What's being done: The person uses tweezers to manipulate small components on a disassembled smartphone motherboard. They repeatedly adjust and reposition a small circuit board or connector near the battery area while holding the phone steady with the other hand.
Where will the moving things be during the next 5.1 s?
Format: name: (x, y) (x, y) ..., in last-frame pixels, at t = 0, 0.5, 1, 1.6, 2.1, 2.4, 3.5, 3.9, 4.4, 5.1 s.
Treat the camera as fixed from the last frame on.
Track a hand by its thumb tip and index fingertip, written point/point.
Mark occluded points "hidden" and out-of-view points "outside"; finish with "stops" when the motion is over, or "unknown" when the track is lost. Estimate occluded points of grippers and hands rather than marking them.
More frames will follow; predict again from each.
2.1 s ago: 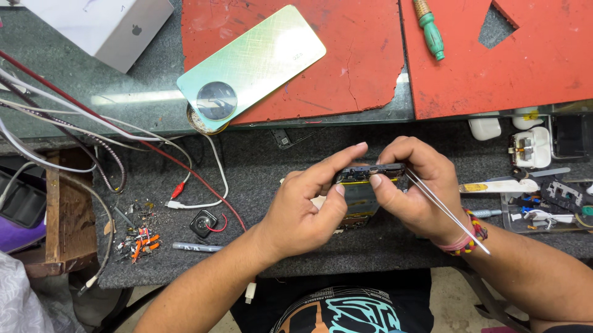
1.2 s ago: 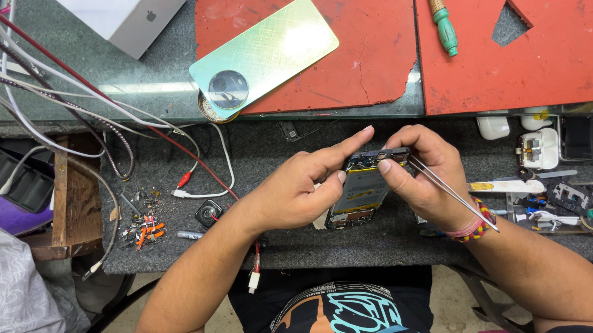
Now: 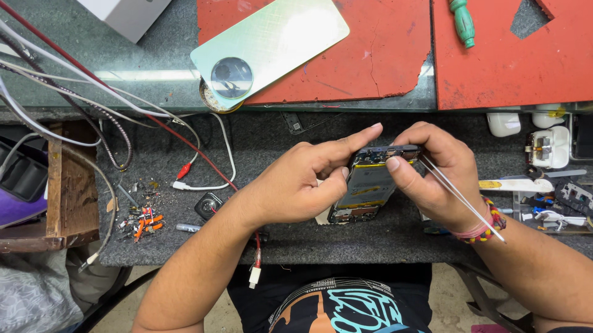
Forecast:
opened smartphone with exposed battery: (371, 183) (357, 184) (347, 185) (343, 188) (327, 195) stops
metal tweezers: (461, 196) (453, 185) (443, 182) (437, 179) (449, 176) (418, 167) (409, 171) stops
left hand: (339, 178)/(379, 123) (357, 173)/(364, 158) (357, 186)/(369, 170) (356, 185)/(365, 170) (336, 181)/(334, 168) (330, 178)/(332, 170) (328, 180)/(341, 172) stops
right hand: (391, 162)/(395, 152) (392, 159)/(397, 147) (382, 169)/(378, 161) (378, 168)/(376, 162) (392, 163)/(394, 168) (376, 175)/(384, 172) (369, 177)/(376, 170) stops

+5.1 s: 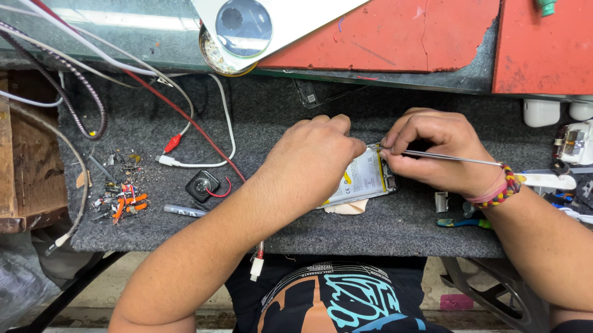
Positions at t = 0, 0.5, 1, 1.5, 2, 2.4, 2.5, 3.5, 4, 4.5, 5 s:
metal tweezers: (437, 156) (436, 154) (443, 151) (443, 149) stops
left hand: (341, 161)/(356, 156) (345, 159)/(359, 153) (349, 158)/(362, 151) (348, 158)/(359, 152) (350, 157)/(362, 150) (348, 158)/(359, 152) (346, 158)/(358, 152) (346, 159)/(356, 148) (349, 164)/(365, 150) (347, 163)/(369, 145) (342, 165)/(361, 142)

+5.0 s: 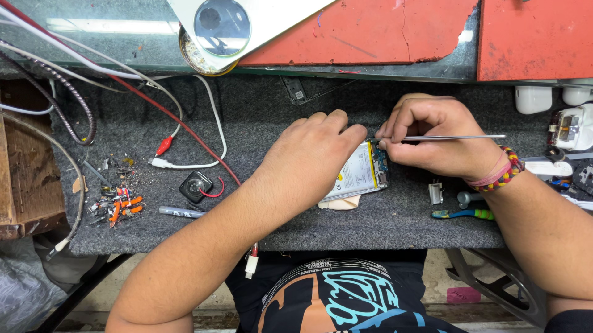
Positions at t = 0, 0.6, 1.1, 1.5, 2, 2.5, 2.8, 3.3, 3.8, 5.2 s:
metal tweezers: (438, 138) (437, 138) (438, 136) (439, 138) (438, 140) (439, 137) (438, 137) (435, 143) (434, 145) (429, 148)
left hand: (335, 161)/(354, 137) (333, 160)/(351, 139) (335, 162)/(353, 140) (338, 161)/(352, 142) (338, 158)/(363, 134) (341, 159)/(363, 141) (340, 159)/(349, 150) (341, 159)/(347, 152) (342, 158)/(348, 152) (336, 158)/(342, 144)
right hand: (389, 151)/(400, 146) (388, 153)/(399, 147) (388, 151)/(400, 146) (389, 151)/(401, 146) (388, 154)/(400, 150) (388, 150)/(402, 146) (387, 151)/(401, 146) (384, 153)/(400, 146) (383, 155)/(396, 148) (376, 157)/(391, 150)

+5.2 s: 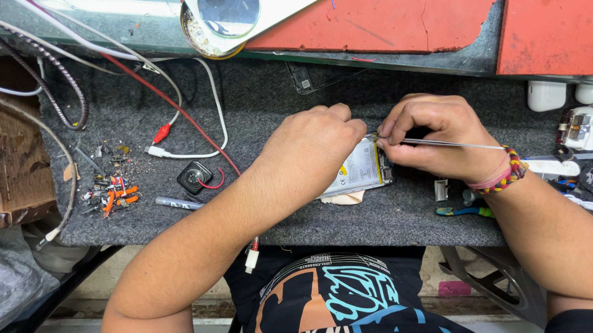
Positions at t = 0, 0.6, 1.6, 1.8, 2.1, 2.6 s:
metal tweezers: (439, 142) (437, 144) (433, 151) (432, 157) (436, 147) (435, 145)

